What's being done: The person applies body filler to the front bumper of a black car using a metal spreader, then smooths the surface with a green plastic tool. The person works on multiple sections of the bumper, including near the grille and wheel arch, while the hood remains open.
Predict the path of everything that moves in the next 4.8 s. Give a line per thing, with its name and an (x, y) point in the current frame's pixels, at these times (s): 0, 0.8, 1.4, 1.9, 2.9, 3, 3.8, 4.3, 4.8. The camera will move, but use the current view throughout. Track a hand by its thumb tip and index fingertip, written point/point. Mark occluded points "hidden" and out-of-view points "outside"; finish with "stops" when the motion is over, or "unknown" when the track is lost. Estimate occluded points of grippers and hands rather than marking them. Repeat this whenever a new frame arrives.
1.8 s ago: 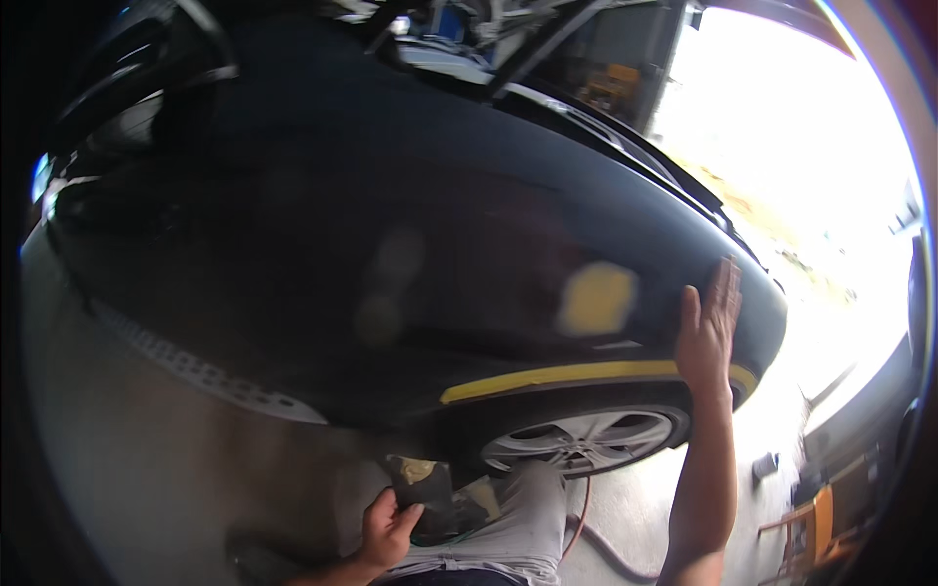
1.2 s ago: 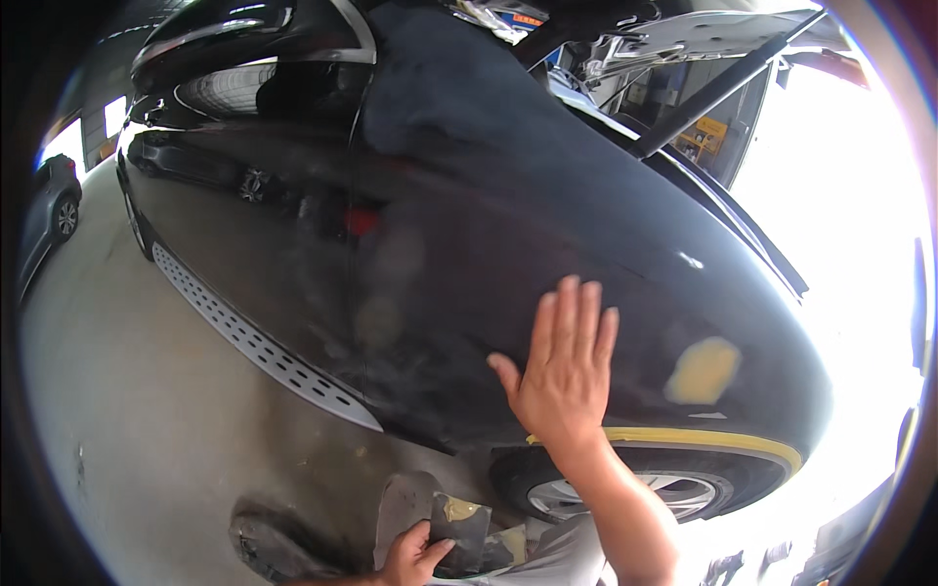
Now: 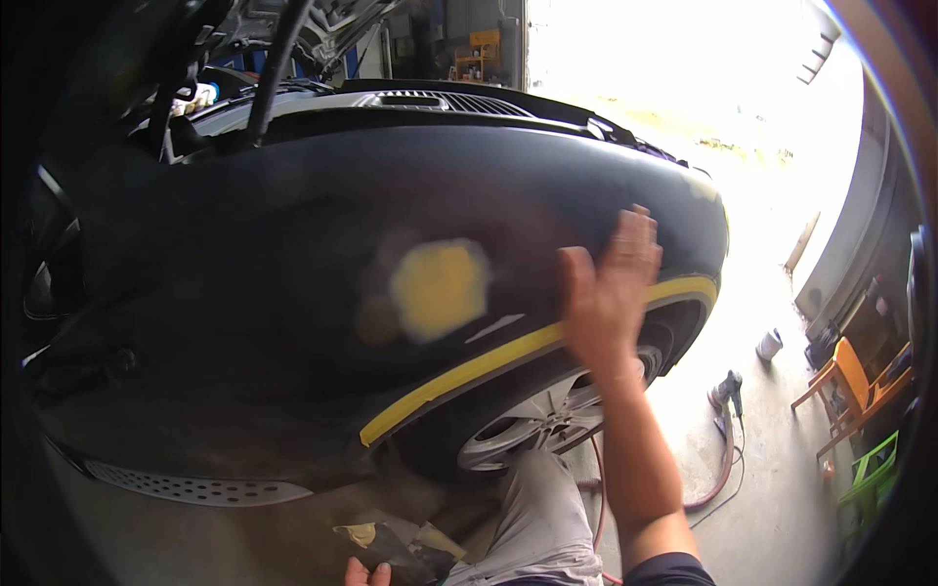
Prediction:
metal spreaders with body filler: (396, 551) (393, 558) (409, 555) (418, 555) (412, 554) (417, 550) (457, 532) (468, 527) (484, 518)
left hand: (382, 566)/(386, 552) (385, 570)/(375, 549) (395, 570)/(391, 552) (402, 565)/(398, 553) (400, 562)/(400, 552) (406, 559)/(407, 549) (451, 552)/(445, 533) (461, 553)/(452, 539) (479, 542)/(476, 525)
right hand: (564, 256)/(626, 215) (420, 345)/(475, 253) (503, 325)/(533, 235) (304, 416)/(261, 365) (427, 287)/(449, 179) (589, 230)/(630, 172) (532, 191)/(569, 130) (406, 241)/(473, 137) (639, 194)/(667, 157)

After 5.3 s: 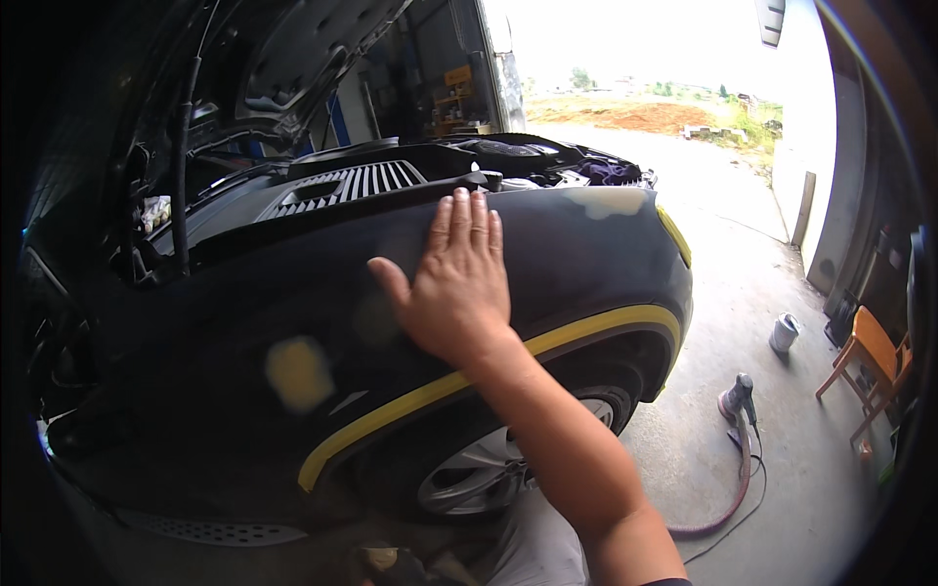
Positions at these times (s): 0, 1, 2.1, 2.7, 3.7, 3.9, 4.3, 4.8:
metal spreaders with body filler: (407, 568) (400, 570) (428, 565) (439, 556) (430, 557) (413, 553) (198, 554) (86, 422)
left hand: outside/(397, 575) outside/(393, 579) outside/(426, 582) (437, 578)/(431, 571) (419, 577)/(420, 573) (411, 582)/(414, 579) (169, 548)/(195, 525) (64, 400)/(104, 395)
right hand: (383, 258)/(455, 194) (341, 356)/(288, 274) (542, 299)/(510, 209) (430, 327)/(380, 234) (604, 265)/(631, 222) (593, 221)/(636, 203) (493, 232)/(576, 229) (368, 258)/(455, 243)

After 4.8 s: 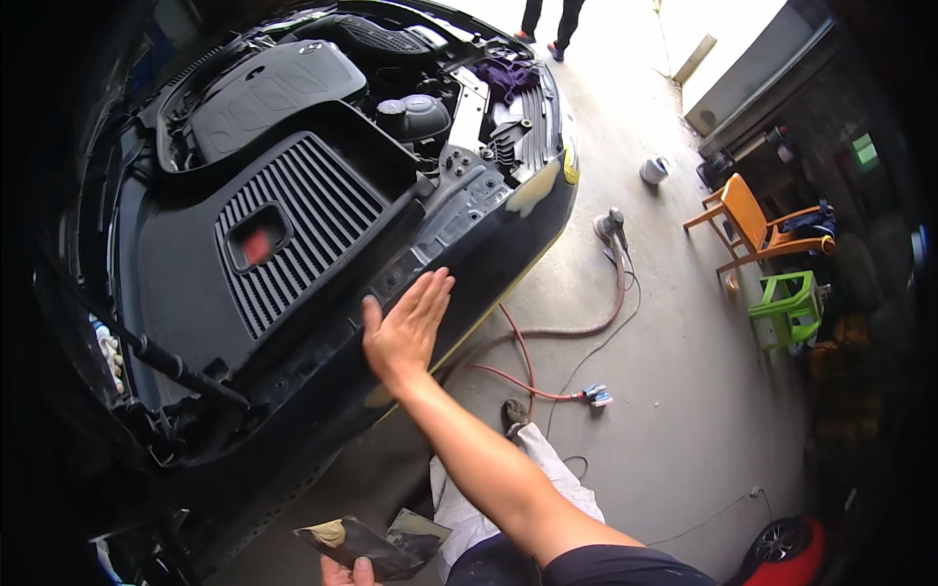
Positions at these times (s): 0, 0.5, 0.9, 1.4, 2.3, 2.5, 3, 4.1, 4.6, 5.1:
metal spreaders with body filler: (374, 546) (337, 524) (365, 484) (512, 360) (559, 219) (496, 203) (498, 234) (568, 211) (547, 285) (483, 295)
green plastic spreader: hidden hidden hidden (550, 420) (627, 293) (638, 287) (620, 400) (616, 223) (573, 248) (566, 171)
left hand: (363, 560)/(344, 529) (323, 534)/(310, 500) (344, 499)/(340, 461) (493, 369)/(488, 341) (533, 232)/(517, 198) (476, 217)/(468, 189) (495, 248)/(492, 229) (559, 258)/(566, 231) (526, 271)/(525, 262) (462, 282)/(462, 272)
right hand: (367, 300)/(433, 273) (447, 219)/(505, 215) (394, 384)/(418, 338) (550, 449)/(538, 419) (621, 305)/(612, 301) (642, 284)/(621, 288) (623, 410)/(622, 407) (626, 252)/(613, 199) (578, 257)/(567, 242) (571, 179)/(562, 165)

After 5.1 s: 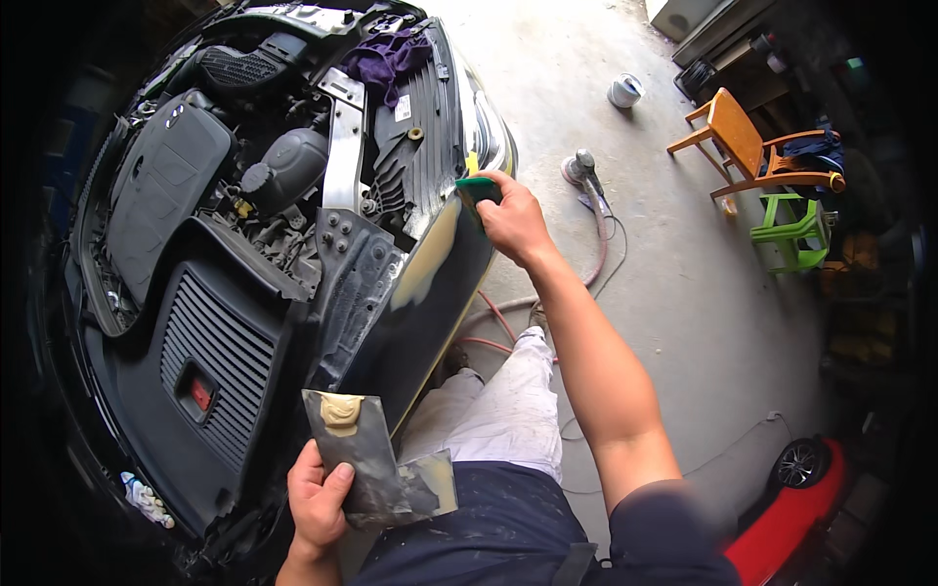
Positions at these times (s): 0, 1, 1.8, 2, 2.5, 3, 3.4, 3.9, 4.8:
metal spreaders with body filler: (372, 464) (352, 444) (346, 459) (352, 463) (363, 457) (356, 447) (339, 461) (366, 466) (368, 468)
green plastic spreader: (478, 192) (456, 218) (400, 331) (485, 243) (469, 187) (413, 266) (383, 352) (482, 209) (397, 355)
left hand: (346, 466)/(349, 440) (328, 442)/(333, 418) (321, 462)/(321, 430) (328, 466)/(328, 435) (341, 459)/(342, 428) (333, 445)/(335, 419) (314, 462)/(310, 426) (344, 467)/(341, 435) (342, 473)/(335, 433)
right hand: (485, 205)/(471, 182) (463, 234)/(447, 207) (418, 334)/(399, 310) (480, 243)/(477, 221) (477, 200)/(464, 176) (429, 284)/(410, 256) (412, 350)/(394, 328) (485, 216)/(483, 200) (424, 357)/(412, 335)

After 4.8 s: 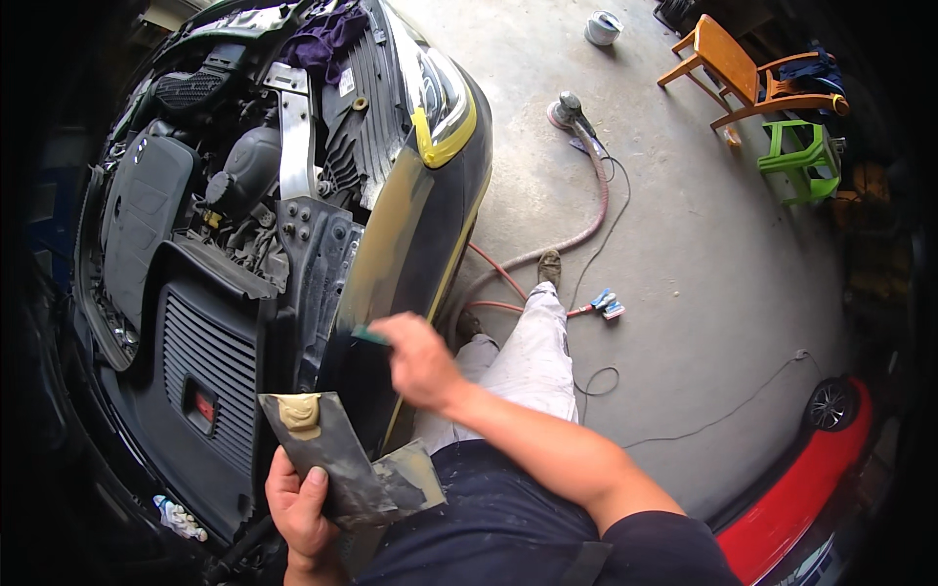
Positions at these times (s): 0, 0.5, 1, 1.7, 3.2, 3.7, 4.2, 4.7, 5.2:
metal spreaders with body filler: (344, 463) (355, 471) (352, 461) (386, 450) (342, 419) (341, 423) (353, 421) (361, 420) (368, 417)
green plastic spreader: (372, 337) (435, 171) (390, 263) (450, 303) (455, 173) (418, 173) (466, 180) (448, 158) (453, 187)
left hand: (316, 471)/(309, 429) (329, 479)/(320, 436) (325, 469)/(319, 429) (373, 460)/(372, 431) (303, 421)/(299, 396) (309, 427)/(300, 400) (321, 426)/(311, 398) (326, 423)/(320, 399) (329, 418)/(328, 399)
right hand: (403, 335)/(384, 313) (443, 179)/(440, 163) (409, 278)/(396, 248) (456, 307)/(433, 282) (461, 186)/(448, 162) (426, 186)/(410, 163) (463, 167)/(459, 165) (455, 166)/(453, 158) (453, 172)/(449, 169)

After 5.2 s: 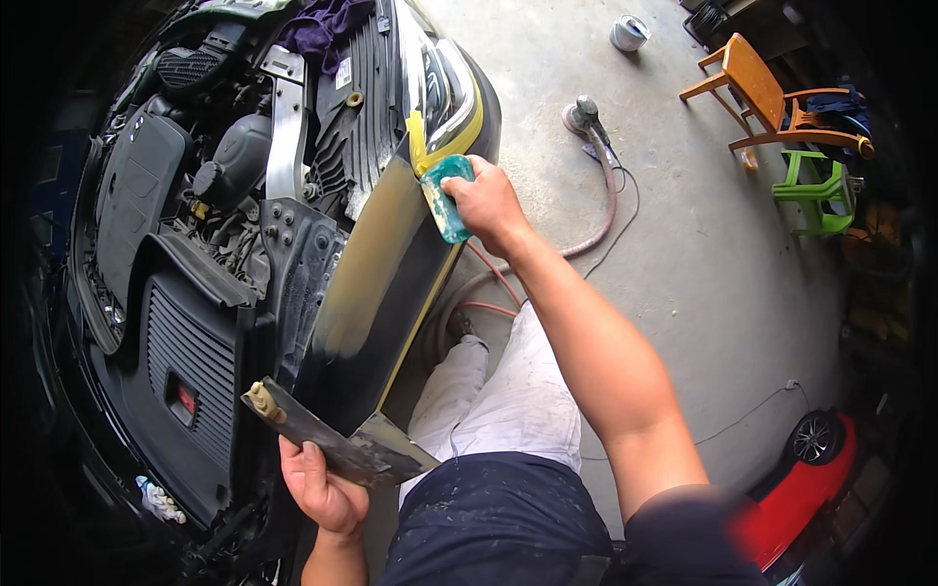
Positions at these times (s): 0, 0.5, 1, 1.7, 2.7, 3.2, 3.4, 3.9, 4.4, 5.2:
metal spreaders with body filler: (340, 439) (335, 447) (320, 411) (329, 382) (351, 382) (327, 412) (320, 424) (305, 452) (299, 470) (287, 475)
green plastic spreader: (448, 198) (440, 184) (423, 384) (489, 237) (454, 147) (444, 212) (439, 200) (433, 144) (309, 326) (345, 553)
left hand: (301, 439)/(301, 419) (294, 446)/(294, 426) (283, 419)/(275, 380) (295, 385)/(309, 361) (318, 392)/(315, 358) (294, 420)/(293, 389) (290, 430)/(285, 398) (279, 456)/(274, 429) (275, 472)/(270, 450) (260, 481)/(246, 452)
right hand: (450, 182)/(446, 178) (443, 163)/(435, 162) (432, 397)/(407, 352) (487, 232)/(479, 217) (463, 144)/(482, 144) (445, 204)/(450, 194) (441, 184)/(445, 180) (421, 136)/(433, 128) (311, 333)/(329, 319) (354, 553)/(315, 540)

